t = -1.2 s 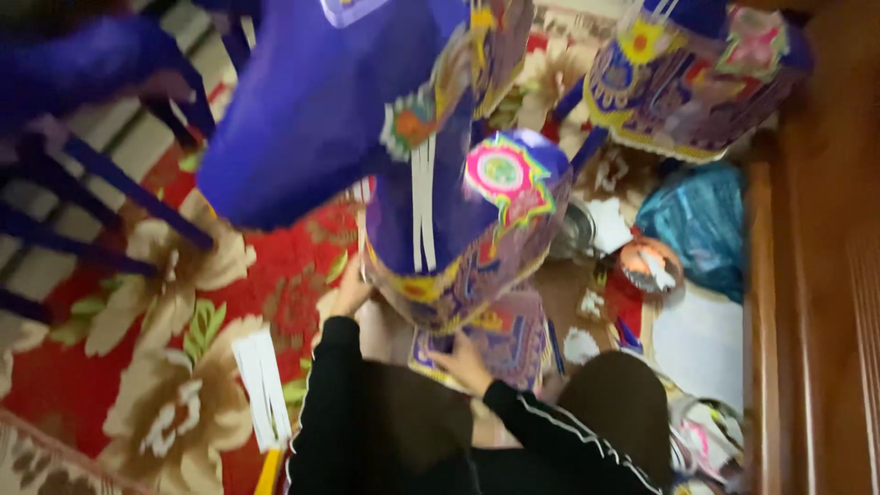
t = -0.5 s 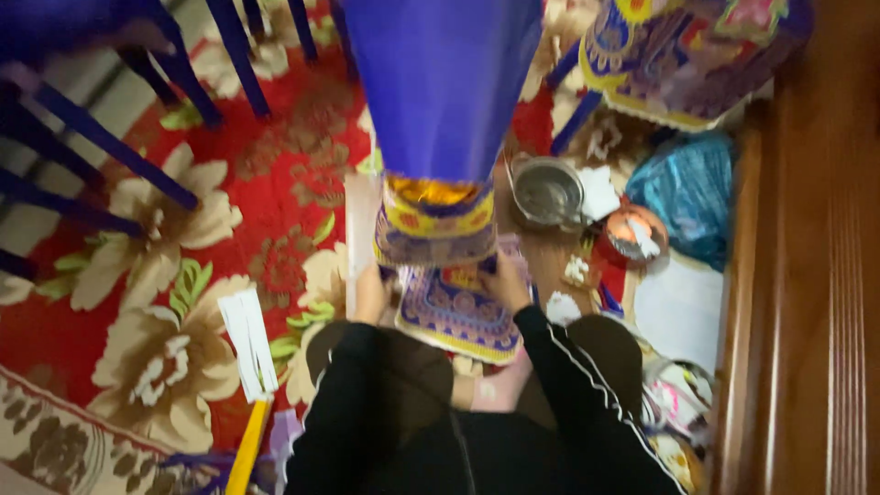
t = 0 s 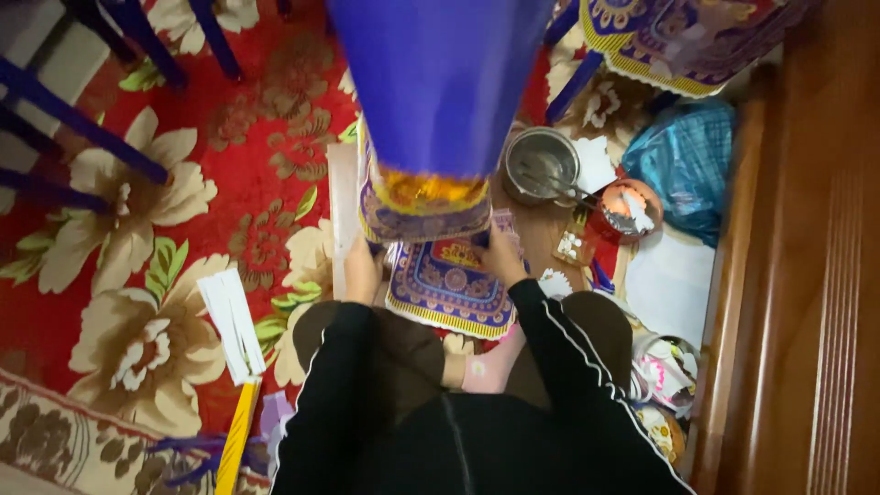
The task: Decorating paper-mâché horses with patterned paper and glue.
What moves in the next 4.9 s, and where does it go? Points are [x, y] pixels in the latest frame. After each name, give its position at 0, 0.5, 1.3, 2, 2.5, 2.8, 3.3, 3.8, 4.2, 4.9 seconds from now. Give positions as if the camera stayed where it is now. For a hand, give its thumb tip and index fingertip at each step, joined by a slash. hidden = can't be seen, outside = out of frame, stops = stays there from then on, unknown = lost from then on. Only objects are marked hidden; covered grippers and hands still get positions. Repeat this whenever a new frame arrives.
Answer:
purple paper-mâché horse with patterned trim: [429, 131] [393, 55] [393, 55] [393, 55] [393, 55] [393, 55] [393, 55] [418, 50] [415, 48] [408, 46]
long thin glue brush: [553, 183] [539, 169] [518, 134] [492, 91] [490, 92] [518, 82] [601, 54] outside outside outside
left hand: [385, 247]/[374, 231] [365, 285]/[352, 269] [363, 282]/[360, 277] [363, 276]/[360, 272] [362, 275]/[359, 271] [359, 272]/[357, 268] [341, 134]/[310, 66] [375, 47]/outside [374, 54]/outside [366, 58]/outside
right hand: [472, 243]/[483, 204] [524, 193]/[526, 193] [506, 220]/[498, 225] [506, 120]/[500, 109] [511, 123]/[507, 112] [530, 182]/[533, 177] [624, 145]/[623, 117] [629, 89]/[630, 61] [608, 82]/[611, 60] [606, 57]/[587, 33]

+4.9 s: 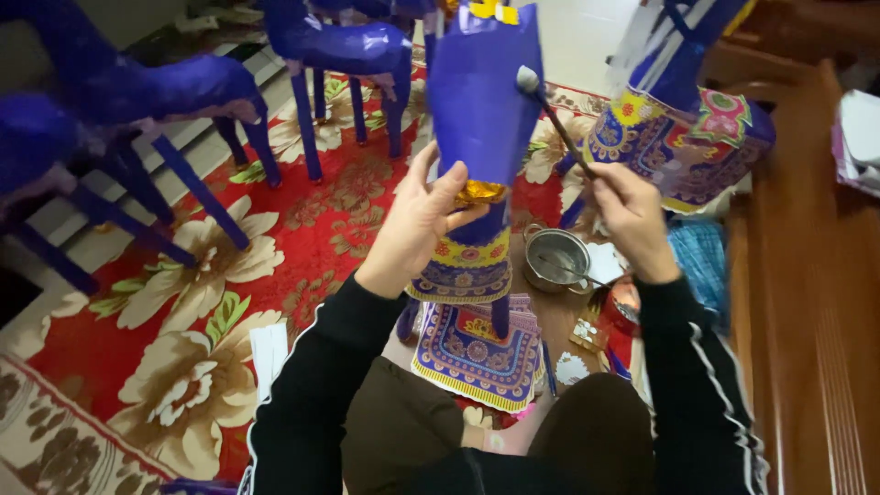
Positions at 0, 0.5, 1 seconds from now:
purple paper-mâché horse with patterned trim: [477, 165] [488, 161] [501, 162]
long thin glue brush: [562, 132] [518, 48] [544, 67]
left hand: [458, 166]/[447, 138] [475, 184]/[464, 144] [500, 163]/[476, 135]
right hand: [603, 184]/[589, 170] [638, 34]/[622, 20] [649, 56]/[621, 38]

